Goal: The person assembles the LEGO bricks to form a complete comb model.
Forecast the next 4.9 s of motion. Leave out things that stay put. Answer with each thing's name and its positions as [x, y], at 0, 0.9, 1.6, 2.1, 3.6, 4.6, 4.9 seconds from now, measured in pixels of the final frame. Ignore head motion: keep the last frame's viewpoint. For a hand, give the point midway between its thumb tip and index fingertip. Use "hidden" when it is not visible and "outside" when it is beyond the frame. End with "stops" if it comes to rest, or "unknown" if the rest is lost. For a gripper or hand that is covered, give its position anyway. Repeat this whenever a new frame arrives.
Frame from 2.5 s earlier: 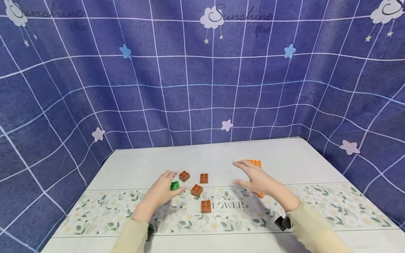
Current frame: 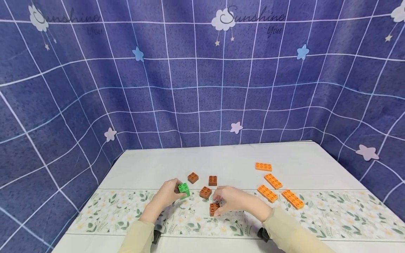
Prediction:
green square brick: [184, 190] [183, 190] [190, 192] [197, 193] [221, 200] [232, 203] [232, 204]
brown square brick: [215, 209] [215, 208] [224, 198] [231, 193] [248, 192] [241, 192] [237, 193]
left hand: [180, 191] [180, 192] [187, 192] [194, 194] [218, 201] [229, 205] [228, 205]
right hand: [209, 208] [209, 208] [218, 199] [225, 195] [242, 194] [235, 193] [230, 195]

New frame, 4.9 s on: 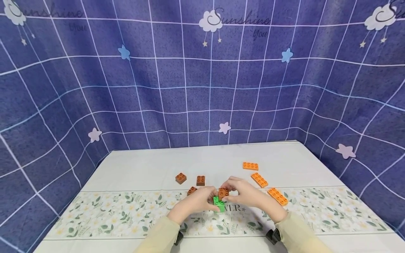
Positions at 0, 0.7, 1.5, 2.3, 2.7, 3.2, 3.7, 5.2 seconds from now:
right hand: [217, 194] [213, 198] [213, 200] [214, 201] [215, 201] [214, 199] [216, 194] [236, 183]

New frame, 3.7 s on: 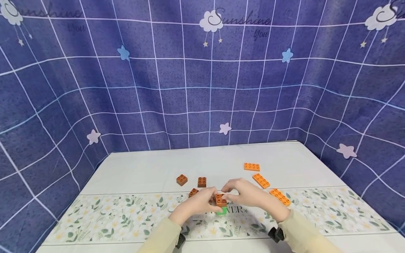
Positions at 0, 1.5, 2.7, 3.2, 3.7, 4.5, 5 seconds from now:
right hand: [218, 195] [238, 184] [245, 185] [245, 188] [244, 193] stops

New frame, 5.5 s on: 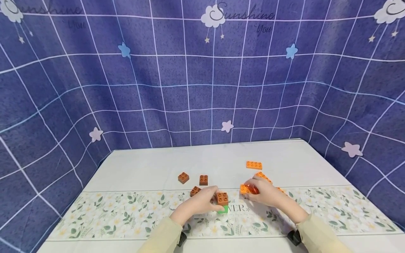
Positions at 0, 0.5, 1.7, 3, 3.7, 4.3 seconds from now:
orange flat 2x4 plate: [249, 189] [248, 189] [242, 183] [228, 192] [227, 195] [228, 195]
right hand: [241, 191] [242, 190] [235, 183] [222, 192] [220, 195] [220, 196]

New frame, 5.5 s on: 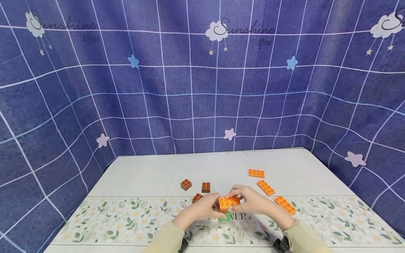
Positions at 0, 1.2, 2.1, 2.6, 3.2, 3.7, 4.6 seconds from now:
left hand: [220, 212] [220, 211] [203, 198] [199, 199] [196, 199] [197, 201] [201, 197]

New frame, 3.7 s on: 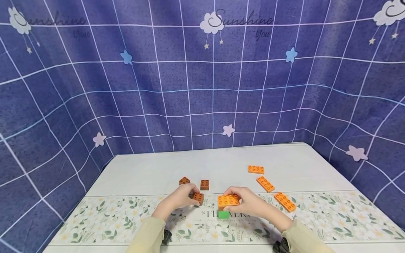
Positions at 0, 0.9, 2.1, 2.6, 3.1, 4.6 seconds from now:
brown square brick: [198, 199] [201, 194] [212, 189] [217, 191] [221, 194] [222, 196]
left hand: [196, 199] [199, 195] [210, 191] [215, 193] [219, 195] [220, 198]

